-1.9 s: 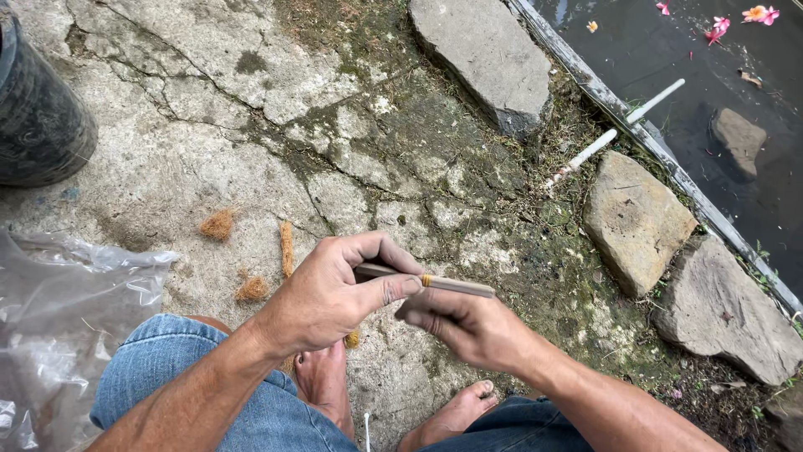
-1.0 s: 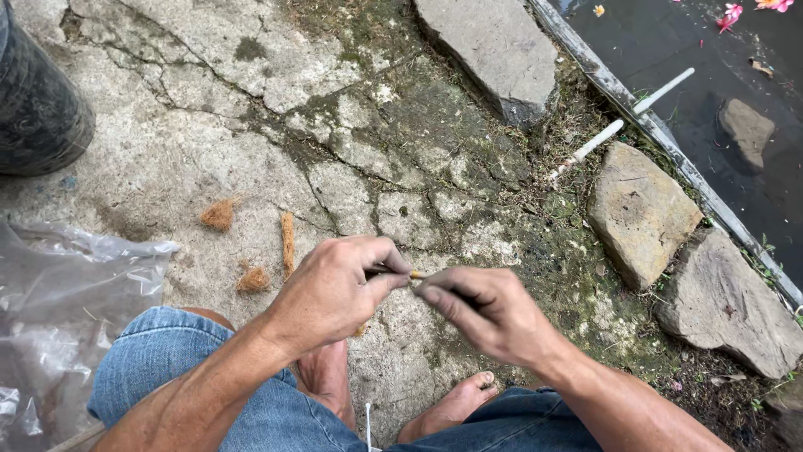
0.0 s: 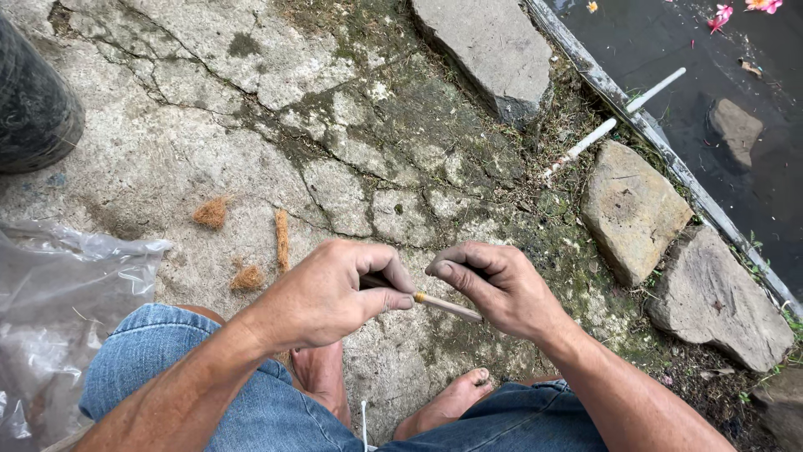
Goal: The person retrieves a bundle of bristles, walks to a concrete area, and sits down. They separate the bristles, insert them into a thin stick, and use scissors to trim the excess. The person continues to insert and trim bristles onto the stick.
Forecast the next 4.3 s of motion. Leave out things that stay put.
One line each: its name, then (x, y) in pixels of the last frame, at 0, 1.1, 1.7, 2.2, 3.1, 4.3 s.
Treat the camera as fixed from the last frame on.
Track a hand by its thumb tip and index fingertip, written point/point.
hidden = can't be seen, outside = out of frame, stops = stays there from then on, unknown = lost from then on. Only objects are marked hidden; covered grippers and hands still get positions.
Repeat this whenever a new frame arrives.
thin wooden stick with yellow thread binding: (420, 298) (409, 257) (407, 297) (420, 303) (413, 279) (412, 303)
left hand: (406, 300)/(409, 295) (390, 271)/(388, 268) (395, 301)/(388, 298) (403, 301)/(399, 298) (400, 283)/(412, 265) (398, 309)/(388, 306)
right hand: (442, 274)/(432, 272) (419, 301)/(409, 297) (420, 297)/(413, 294) (429, 279)/(418, 275) (413, 286)/(406, 294) (432, 283)/(422, 278)

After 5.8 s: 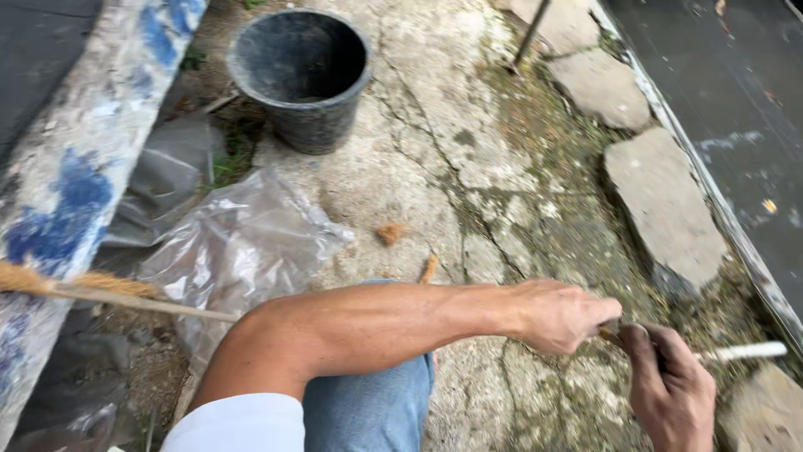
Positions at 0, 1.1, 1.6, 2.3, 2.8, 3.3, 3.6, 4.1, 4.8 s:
thin wooden stick with yellow thread binding: (609, 334) (589, 334) (587, 346) (583, 344) (631, 359) (699, 390) (699, 402) (656, 383) (714, 325)
scissors with black and orange handles: hidden hidden hidden outside (606, 102) (560, 335) (497, 385) stops
right hand: (635, 331)/(637, 326) (602, 328)/(597, 323) (598, 342)/(597, 336) (595, 340)/(592, 335) (654, 360)/(644, 349) (724, 390)/(710, 381) (724, 400)/(712, 391) (702, 390)/(693, 384) (725, 393)/(732, 387)

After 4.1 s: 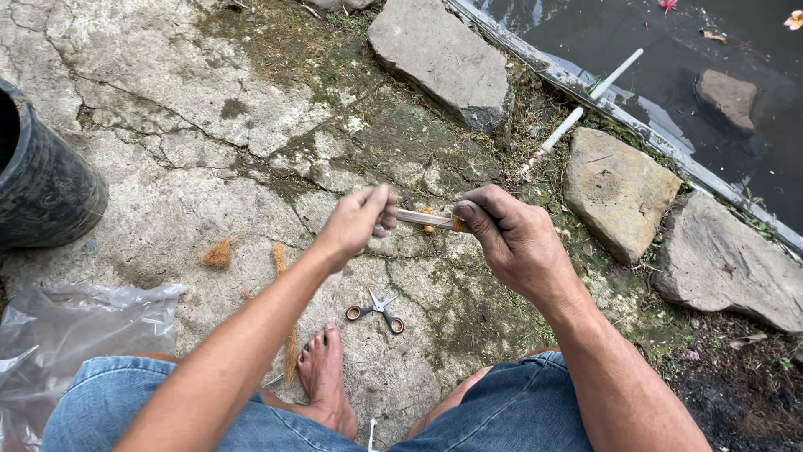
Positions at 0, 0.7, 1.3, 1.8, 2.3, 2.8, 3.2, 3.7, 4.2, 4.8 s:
thin wooden stick with yellow thread binding: (452, 225) (425, 158) (448, 231) (447, 254) (454, 265) (452, 241) (446, 253) (434, 226) (415, 241) (437, 261)
small spool of yellow thread: (428, 221) (428, 221) (428, 221) (428, 221) (428, 221) (428, 221) (428, 221) (428, 221) (429, 220) (454, 218)
left hand: (388, 190)/(398, 210) (408, 174)/(413, 198) (422, 229)/(429, 237) (428, 249)/(433, 258) (431, 263)/(432, 272) (429, 246)/(431, 259) (422, 256)/(428, 264) (413, 240)/(414, 246) (404, 252)/(395, 259) (416, 264)/(412, 268)
right hand: (462, 213)/(460, 210) (461, 208)/(463, 200) (464, 205)/(458, 197) (487, 223)/(477, 219) (482, 235)/(473, 228) (469, 248)/(465, 249) (465, 245)/(455, 240) (442, 266)/(434, 258) (439, 268)/(434, 262) (462, 249)/(453, 245)

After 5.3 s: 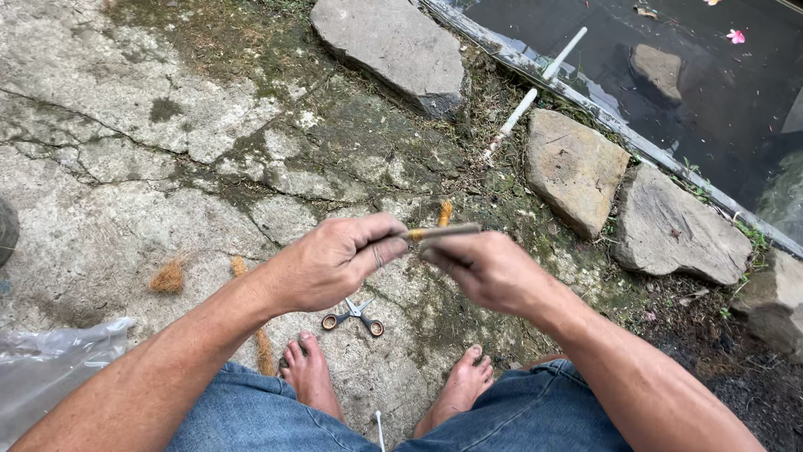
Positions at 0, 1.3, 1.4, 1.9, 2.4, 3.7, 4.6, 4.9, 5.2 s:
thin wooden stick with yellow thread binding: (418, 235) (392, 229) (391, 257) (407, 274) (408, 251) (391, 234) (392, 230) (397, 246) (404, 288)
small spool of yellow thread: (444, 213) (450, 218) (451, 220) (468, 220) (468, 220) (525, 230) (531, 247) (531, 259) (537, 253)
left hand: (394, 252)/(394, 263) (373, 248)/(365, 260) (376, 264)/(366, 274) (389, 277)/(387, 281) (384, 267)/(384, 274) (375, 255)/(367, 269) (379, 249)/(371, 261) (379, 257)/(378, 271) (383, 284)/(378, 298)
right hand: (433, 264)/(424, 259) (412, 280)/(405, 276) (418, 268)/(412, 264) (427, 256)/(422, 256) (416, 269)/(409, 266) (400, 282)/(393, 276) (401, 283)/(396, 274) (407, 266)/(405, 267) (414, 250)/(408, 246)

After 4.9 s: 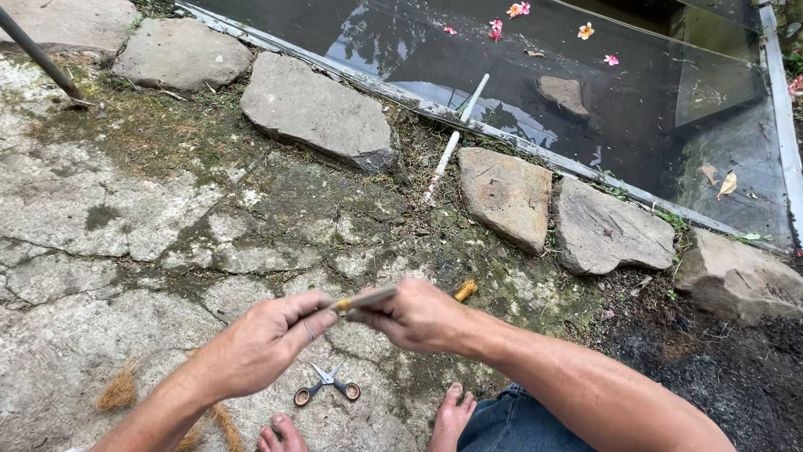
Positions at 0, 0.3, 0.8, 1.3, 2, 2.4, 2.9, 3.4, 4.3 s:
thin wooden stick with yellow thread binding: (344, 305) (358, 344) (345, 294) (343, 291) (339, 321) (342, 286) (339, 319) (352, 306) (343, 289)
left hand: (327, 320)/(330, 333) (335, 345)/(335, 360) (331, 313)/(330, 330) (327, 316)/(325, 332) (329, 336)/(315, 349) (329, 311)/(331, 321) (328, 328)/(319, 340) (335, 321)/(328, 324) (323, 317)/(326, 326)
right hand: (356, 323)/(356, 323) (359, 306)/(354, 302) (365, 321)/(361, 317) (364, 331)/(358, 328) (365, 334)/(359, 327) (363, 329)/(358, 325) (370, 326)/(361, 323) (366, 328)/(361, 328) (364, 320)/(359, 320)

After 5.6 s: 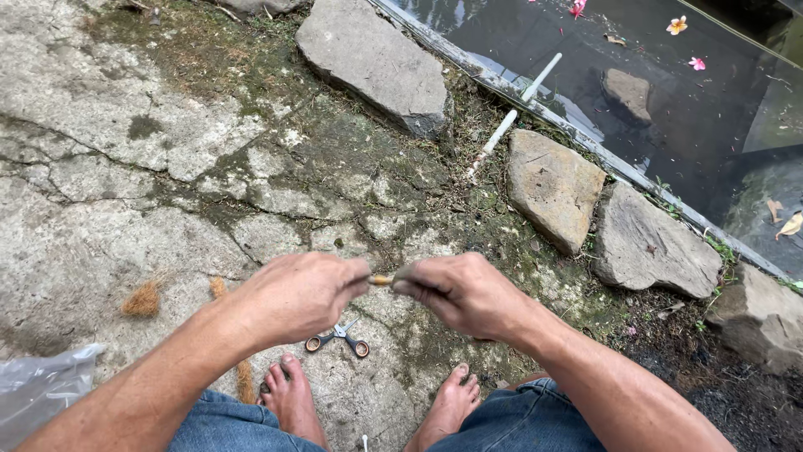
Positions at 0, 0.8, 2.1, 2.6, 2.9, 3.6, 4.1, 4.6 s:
thin wooden stick with yellow thread binding: (380, 280) (387, 294) (392, 305) (390, 303) (387, 262) (393, 306) (383, 272) (396, 238)
small spool of yellow thread: hidden (493, 337) (503, 361) (515, 371) (518, 375) hidden hidden (469, 405)
left hand: (366, 289)/(350, 303) (375, 299)/(368, 312) (376, 306)/(372, 313) (371, 308)/(371, 312) (372, 272)/(376, 286) (374, 306)/(369, 313) (371, 284)/(360, 289) (378, 263)/(381, 276)
right hand: (407, 289)/(402, 285) (404, 277)/(401, 284) (402, 277)/(397, 281) (404, 277)/(398, 277) (387, 287)/(378, 287) (402, 281)/(395, 277) (406, 287)/(397, 280) (403, 288)/(394, 283)

